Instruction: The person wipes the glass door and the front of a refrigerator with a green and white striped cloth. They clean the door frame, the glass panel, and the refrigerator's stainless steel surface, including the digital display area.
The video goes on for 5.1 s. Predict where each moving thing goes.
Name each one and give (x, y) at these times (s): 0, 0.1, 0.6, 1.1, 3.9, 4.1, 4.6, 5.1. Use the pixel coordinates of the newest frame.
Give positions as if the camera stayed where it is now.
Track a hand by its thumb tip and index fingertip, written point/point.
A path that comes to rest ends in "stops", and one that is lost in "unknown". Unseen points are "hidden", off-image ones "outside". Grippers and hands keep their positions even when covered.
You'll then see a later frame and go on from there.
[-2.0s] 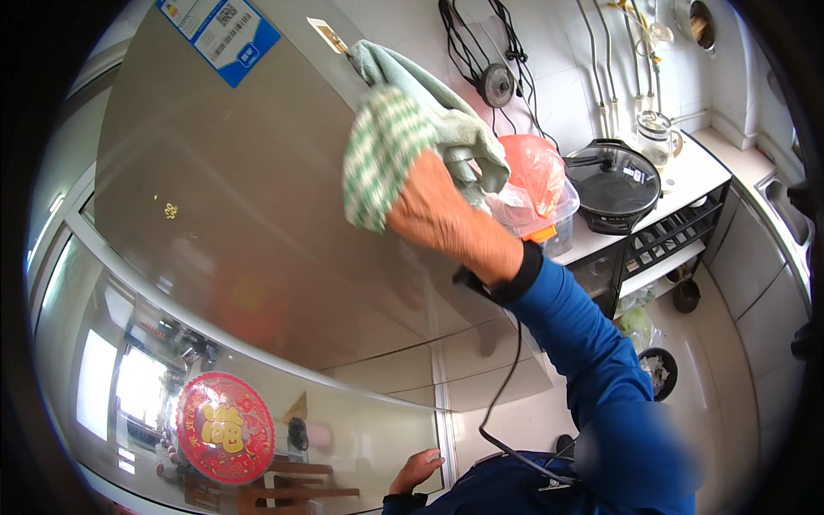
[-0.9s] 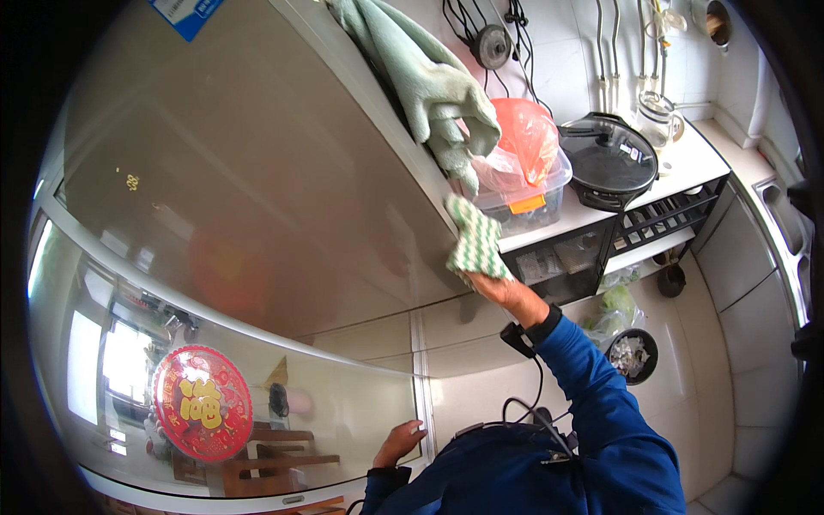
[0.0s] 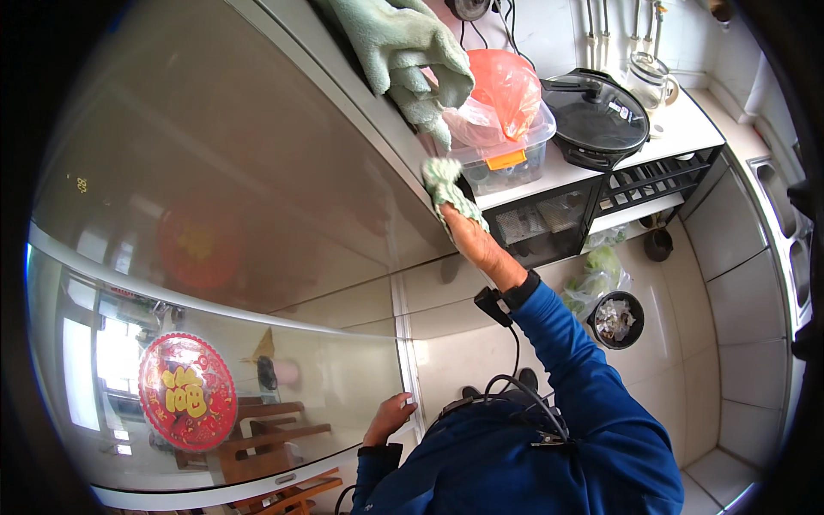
green and white striped cloth: (447, 191) (451, 185) (508, 252) (427, 320) (385, 108) (352, 52) outside (444, 188)
left hand: (415, 405)/(410, 395) (417, 402)/(412, 392) (411, 366)/(408, 349) (368, 318)/(389, 307) unknown
right hand: (450, 230)/(443, 213) (448, 234)/(442, 216) (541, 228)/(500, 221) (462, 282)/(423, 292) (392, 138)/(377, 106) (356, 79)/(343, 44) (290, 16)/outside (438, 183)/(433, 162)

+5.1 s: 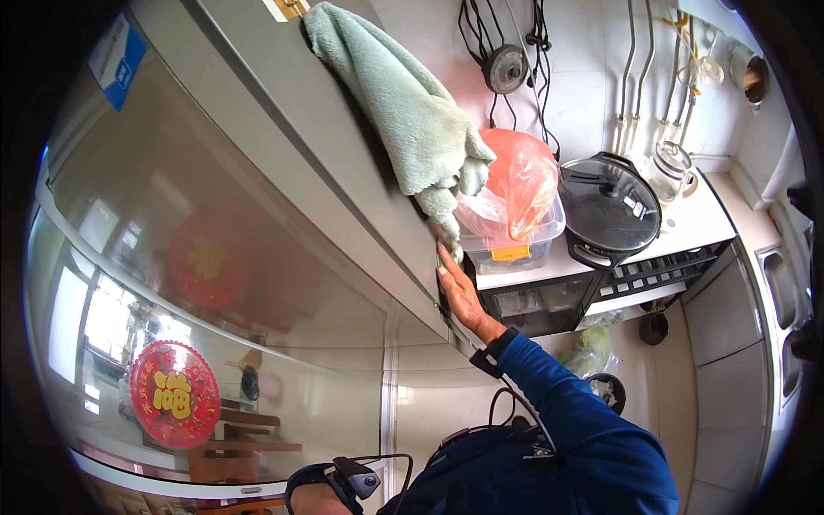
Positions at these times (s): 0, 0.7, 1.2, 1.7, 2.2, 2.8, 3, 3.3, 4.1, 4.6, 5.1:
green and white striped cloth: (444, 273) (464, 318) (472, 307) (464, 296) (451, 253) (464, 289) (469, 298) (454, 293) (476, 337) (407, 389) (374, 410)
right hand: (439, 269)/(439, 244) (462, 303)/(462, 297) (463, 306)/(463, 296) (462, 305)/(460, 291) (448, 278)/(445, 258) (466, 301)/(462, 291) (467, 310)/(462, 300) (459, 300)/(450, 284) (505, 324)/(493, 301) (422, 392)/(412, 366) (438, 379)/(437, 363)

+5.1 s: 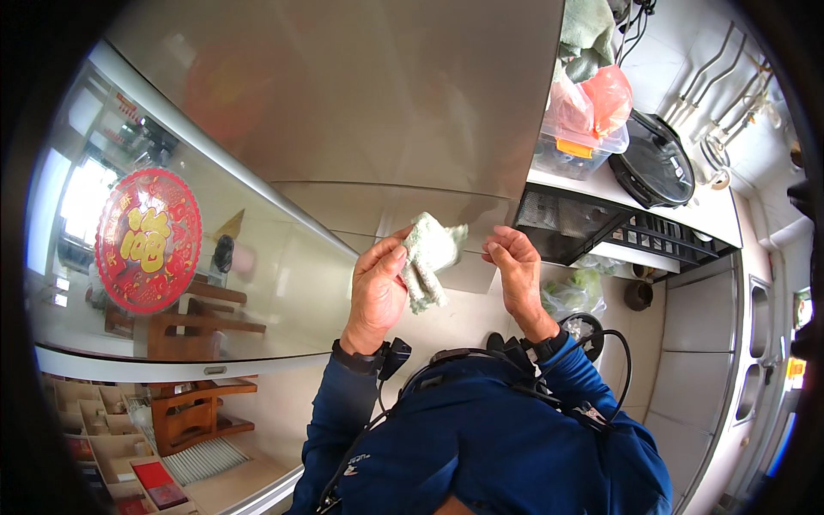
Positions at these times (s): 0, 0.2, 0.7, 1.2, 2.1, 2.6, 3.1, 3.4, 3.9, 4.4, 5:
green and white striped cloth: (429, 256) (436, 250) (515, 253) (508, 212) (513, 128) (512, 168) (507, 192) (502, 210) (496, 224) (503, 232) (510, 198)
left hand: (397, 251)/(414, 244) (424, 260)/(436, 260) (453, 285)/(456, 262) (382, 280)/(386, 272) (375, 290)/(378, 282) (367, 298)/(372, 293) (357, 308)/(363, 302) (356, 306)/(362, 301) (391, 269)/(382, 247) (458, 252)/(458, 233) (459, 245)/(459, 229)
right hand: (487, 245)/(489, 228) (469, 262)/(459, 241) (548, 246)/(523, 224) (510, 212)/(513, 191) (508, 122)/(565, 95) (507, 163)/(556, 140) (506, 191)/(543, 171) (502, 208)/(532, 189) (496, 228)/(515, 208) (506, 237)/(503, 218) (506, 209)/(501, 185)

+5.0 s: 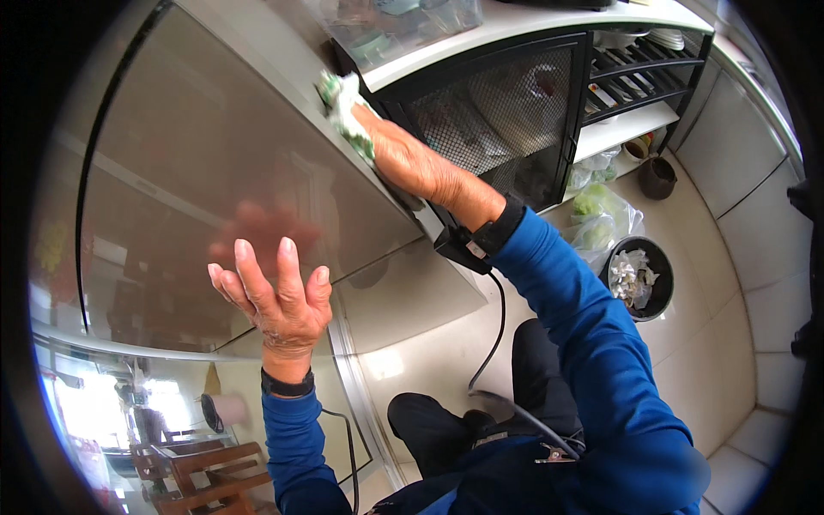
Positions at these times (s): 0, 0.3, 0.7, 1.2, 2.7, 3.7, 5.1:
green and white striped cloth: (346, 113) (411, 190) (418, 201) (450, 244) (460, 264) (453, 229) (475, 264)
left hand: (324, 271)/(286, 241) (355, 270)/(329, 242) (351, 274)/(322, 245) (335, 280)/(303, 257) (321, 284)/(282, 272) (355, 270)/(329, 243) (317, 284)/(281, 262)
right hand: (344, 133)/(321, 109) (416, 199)/(398, 178) (425, 214)/(409, 198) (447, 247)/(440, 238) (459, 260)/(448, 259) (447, 252)/(434, 237) (479, 255)/(470, 257)

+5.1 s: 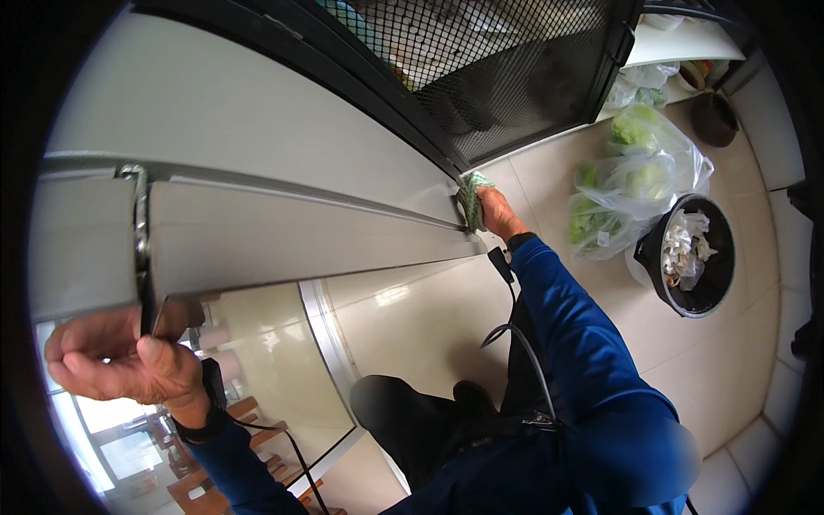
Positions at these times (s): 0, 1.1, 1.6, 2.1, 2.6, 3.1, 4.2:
green and white striped cloth: (471, 200) (469, 219) (467, 227) (316, 175) (129, 171) (69, 163) (290, 181)
left hand: (141, 340)/(74, 343) (131, 346)/(67, 347) (161, 339)/(83, 339) (171, 320)/(107, 296) (186, 291)/(115, 281) (188, 282)/(119, 276) (186, 277)/(106, 287)
right hand: (477, 188)/(463, 189) (468, 221)/(456, 211) (463, 227)/(469, 233) (322, 259)/(296, 225) (155, 233)/(94, 135) unknown

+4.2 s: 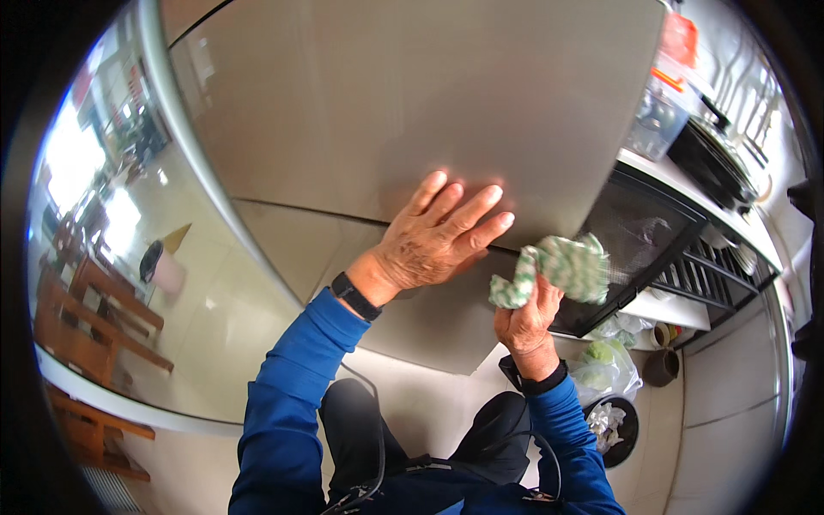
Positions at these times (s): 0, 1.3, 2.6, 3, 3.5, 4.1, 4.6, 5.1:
green and white striped cloth: (556, 269) (386, 218) (211, 107) (258, 207) (276, 219) (275, 221) (373, 242) (508, 279)
left hand: (476, 243)/(507, 217) (432, 232)/(397, 201) (227, 92)/(214, 94) (274, 201)/(273, 202) (298, 218)/(292, 222) (292, 219)/(288, 222) (422, 254)/(401, 235) (515, 308)/(521, 291)
right hand: (501, 286)/(522, 254) (505, 262)/(540, 231) (585, 213)/(585, 200) (586, 213)/(589, 201) (590, 212)/(591, 205) (596, 210)/(601, 201) (589, 210)/(588, 205) (583, 215)/(580, 206)

